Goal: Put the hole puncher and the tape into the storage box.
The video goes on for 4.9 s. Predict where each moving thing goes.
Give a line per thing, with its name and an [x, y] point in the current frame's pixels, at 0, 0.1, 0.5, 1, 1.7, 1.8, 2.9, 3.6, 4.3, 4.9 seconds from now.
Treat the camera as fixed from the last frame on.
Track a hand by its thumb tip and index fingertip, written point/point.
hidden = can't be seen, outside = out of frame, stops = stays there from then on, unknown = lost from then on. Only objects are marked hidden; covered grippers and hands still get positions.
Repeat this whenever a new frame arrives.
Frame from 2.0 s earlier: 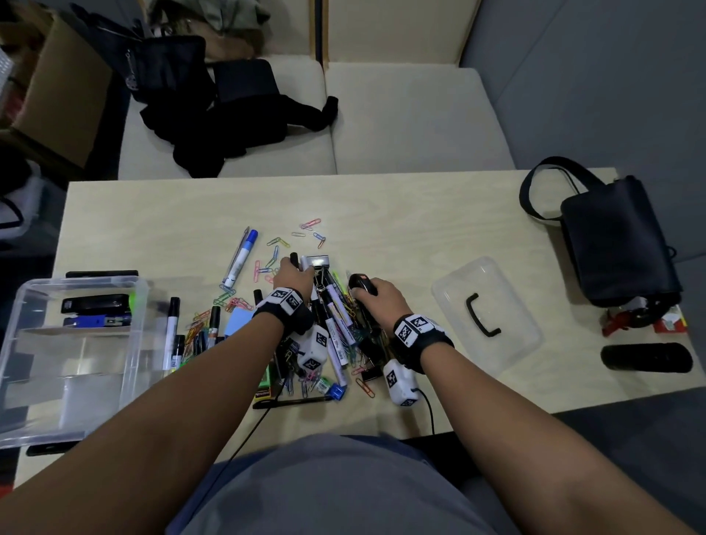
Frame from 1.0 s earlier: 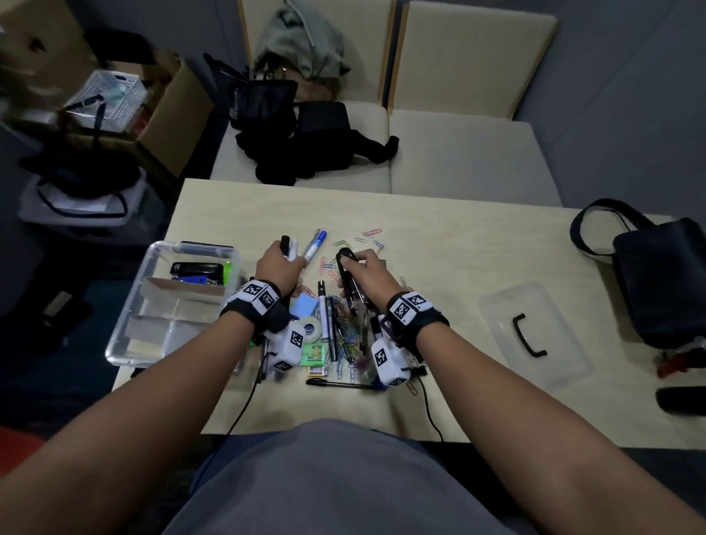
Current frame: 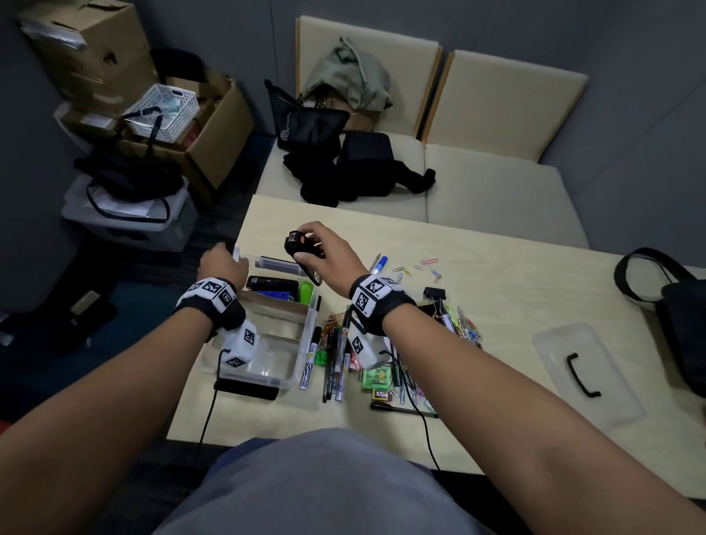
black stapler-like hole puncher: [302, 252] [289, 251] [257, 275] [255, 280] [274, 285] stops
slim white marker with black cap: [237, 254] [235, 253] [232, 258] [233, 259] [260, 279] [265, 280] [266, 325] hidden hidden hidden
black marker with bold lettered label: [229, 248] [228, 247] [226, 253] [226, 255] [258, 248] [262, 250] [263, 280] [272, 282] [274, 267] [264, 319]
left hand: [243, 260]/[229, 262] [240, 259]/[226, 261] [236, 258]/[226, 263] [238, 257]/[228, 265] [274, 243]/[272, 256] [278, 249]/[275, 262] [248, 243]/[241, 258] [249, 247]/[238, 260] [254, 240]/[247, 256] [252, 257]/[259, 256]
right hand: [299, 255]/[300, 235] [284, 258]/[285, 239] [274, 281]/[267, 262] [269, 280]/[258, 267] [283, 240]/[271, 231] [287, 244]/[275, 235] [277, 323]/[275, 319] [283, 324]/[273, 323] [287, 276]/[288, 271] [287, 309]/[285, 312]

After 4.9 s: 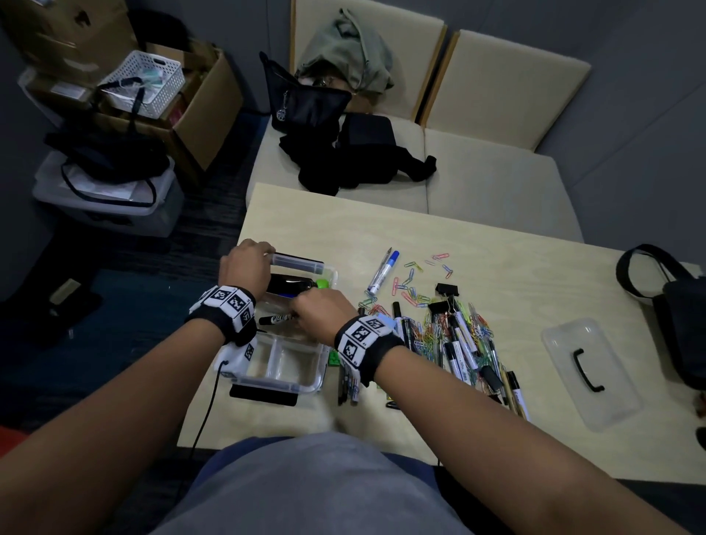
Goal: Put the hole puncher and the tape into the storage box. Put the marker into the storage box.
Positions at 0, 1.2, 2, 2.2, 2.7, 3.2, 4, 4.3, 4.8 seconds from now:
black marker with bold lettered label: [276, 319] [281, 323] [297, 320] stops
left hand: [265, 255]/[271, 253] [261, 258]/[273, 255] [370, 326]/[370, 311] [366, 342]/[359, 320] [365, 356]/[347, 331] [375, 349]/[362, 355] [362, 358]/[346, 345] [370, 359]/[364, 362] [363, 350]/[351, 350]
right hand: [306, 311]/[303, 314] [298, 319]/[292, 317] [417, 327]/[419, 326] [411, 331]/[417, 327] [395, 323]/[404, 319] [390, 328]/[402, 327] [408, 317]/[417, 314] [409, 318]/[415, 316] [412, 326]/[415, 322]

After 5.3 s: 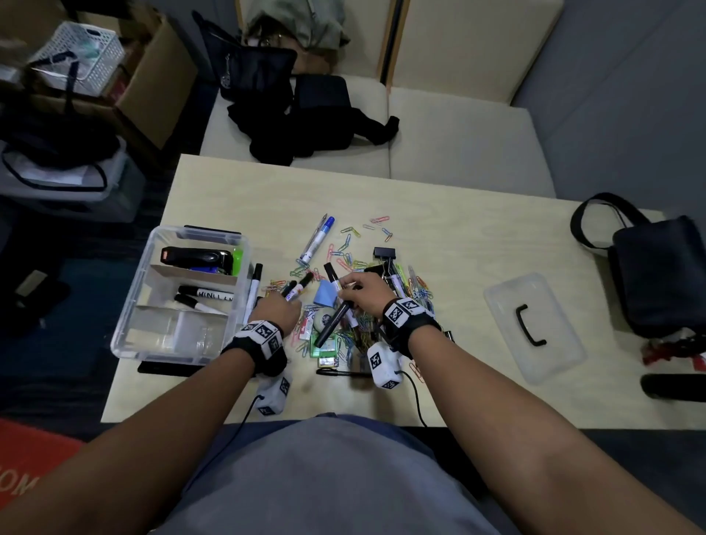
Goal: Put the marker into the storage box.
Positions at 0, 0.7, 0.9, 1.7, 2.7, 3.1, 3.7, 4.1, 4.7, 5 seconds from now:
all-black marker: [334, 323] [281, 300] [258, 287] [165, 292] [166, 295] [164, 289] [154, 297] [154, 297] hidden hidden
white marker with black cap: [288, 290] [283, 272] [248, 268] [167, 246] [179, 250] [181, 248] [189, 242] [194, 271] [176, 288] [178, 290]
bunch of black-capped markers with printed labels: [297, 289] [254, 216] [207, 209] [106, 191] [125, 201] [125, 202] [134, 201] [149, 208] [157, 212] [159, 212]
left hand: [295, 300]/[281, 309] [272, 243]/[259, 260] [232, 234]/[215, 252] [137, 214]/[133, 231] [154, 220]/[148, 234] [154, 221]/[146, 236] [165, 218]/[156, 233] [157, 220]/[160, 239] [164, 226]/[158, 243] [164, 226]/[160, 244]
right hand: [340, 293]/[340, 287] [287, 268]/[292, 269] [273, 256]/[288, 263] [202, 289]/[195, 285] [210, 294]/[208, 293] [210, 295]/[211, 295] [203, 257]/[212, 244] [217, 269]/[220, 266] [202, 291]/[206, 297] [194, 297]/[207, 299]

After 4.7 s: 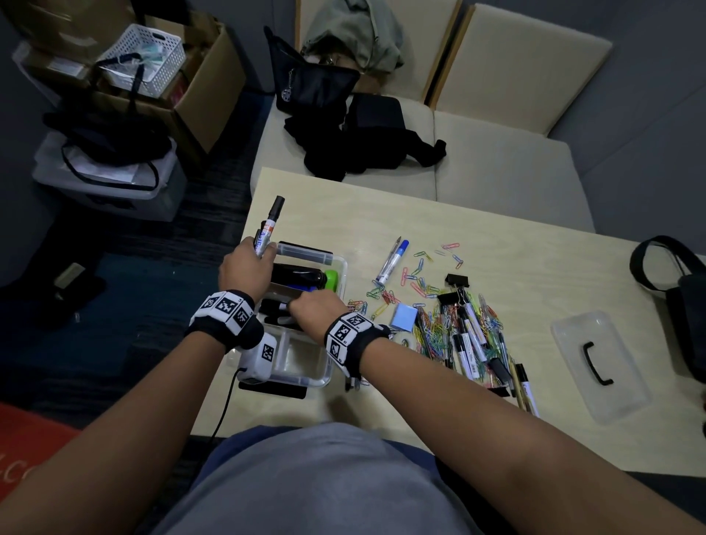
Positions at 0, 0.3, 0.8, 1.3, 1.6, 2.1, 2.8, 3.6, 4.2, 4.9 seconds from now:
white marker with black cap: [280, 306] [278, 306] [281, 307] [300, 312] [300, 312] [300, 312] hidden hidden hidden hidden
bunch of black-capped markers with printed labels: [267, 228] [268, 229] [270, 231] [300, 242] [316, 242] [335, 247] [284, 290] [276, 310] [292, 311] [292, 311]
left hand: [272, 243]/[262, 258] [273, 243]/[263, 259] [274, 245]/[260, 258] [297, 256]/[286, 260] [300, 275]/[297, 260] [321, 256]/[319, 267] [251, 237]/[247, 243] [255, 240]/[264, 226] [264, 249]/[259, 249] [267, 260]/[281, 241]
right hand: [304, 310]/[304, 316] [292, 315]/[300, 317] [300, 313]/[303, 312] [304, 236]/[308, 242] [323, 228]/[325, 237] [319, 237]/[318, 254] [284, 304]/[278, 291] [284, 318]/[287, 317] [301, 300]/[294, 302] [323, 300]/[318, 296]

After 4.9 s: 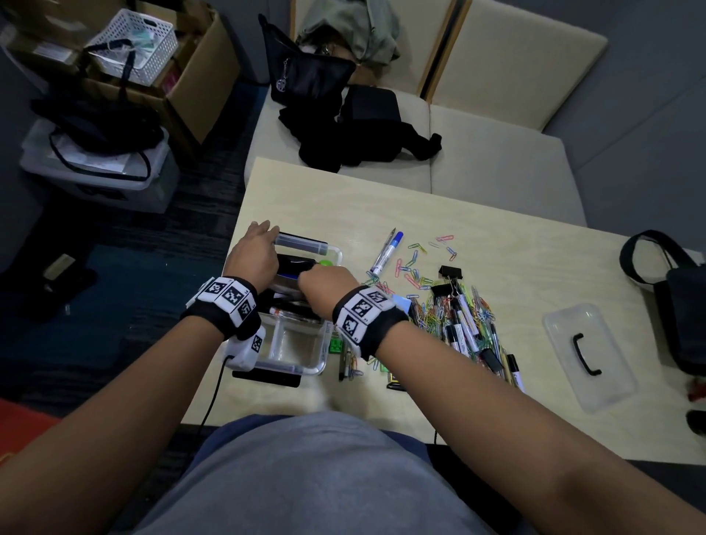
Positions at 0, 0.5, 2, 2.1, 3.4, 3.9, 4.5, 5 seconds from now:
blue-capped white marker: [387, 253] [387, 253] [409, 244] [406, 243] [397, 255] [407, 261] [423, 261] [428, 248]
thin silver pen: [385, 246] [385, 246] [385, 246] [385, 246] hidden [392, 252] [409, 250] [427, 247]
bunch of white markers with black caps: [462, 327] [462, 327] [474, 306] [473, 304] [478, 306] [466, 318] [482, 309] [474, 293]
left hand: [261, 249]/[274, 231] [259, 252]/[274, 237] [401, 260]/[394, 248] [401, 264]/[394, 251] [382, 272]/[375, 262] [399, 274]/[387, 273] [417, 278]/[415, 276] [431, 264]/[417, 276]
right hand: [317, 289]/[312, 285] [300, 298]/[296, 298] [465, 314]/[473, 302] [460, 324]/[477, 306] [469, 320]/[476, 317] [454, 334]/[465, 336] [467, 300]/[465, 309] [450, 272]/[444, 276]

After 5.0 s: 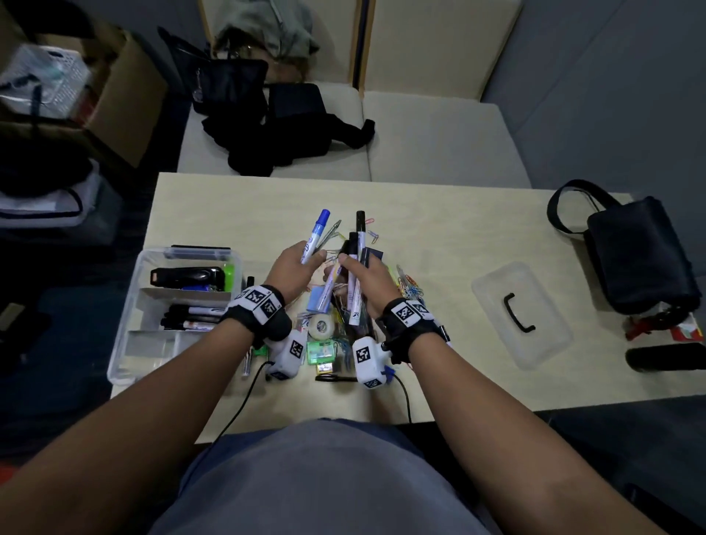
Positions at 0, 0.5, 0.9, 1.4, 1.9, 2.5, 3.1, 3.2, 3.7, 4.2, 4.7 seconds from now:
blue-capped white marker: [314, 236] [257, 217] [183, 217] [169, 232] [168, 231] [173, 232] stops
thin silver pen: [328, 235] [273, 212] [195, 215] [181, 232] [180, 232] [185, 231] stops
bunch of white markers with black caps: [353, 272] [305, 268] [239, 278] [187, 310] [167, 313] [172, 309] [187, 315] [184, 314] [177, 318] [178, 318] [184, 319]
left hand: [324, 251]/[313, 266] [274, 233]/[264, 247] [185, 237]/[181, 249] [165, 252]/[159, 255] stops
right hand: [339, 256]/[338, 261] [289, 262]/[291, 276] [238, 298]/[257, 302] [201, 304]/[208, 300] [179, 310]/[189, 306] [195, 319]/[189, 292] [205, 310]/[211, 306] [199, 314]/[208, 304] [194, 313]/[198, 315] [199, 319]/[199, 320] [202, 320]/[211, 313]

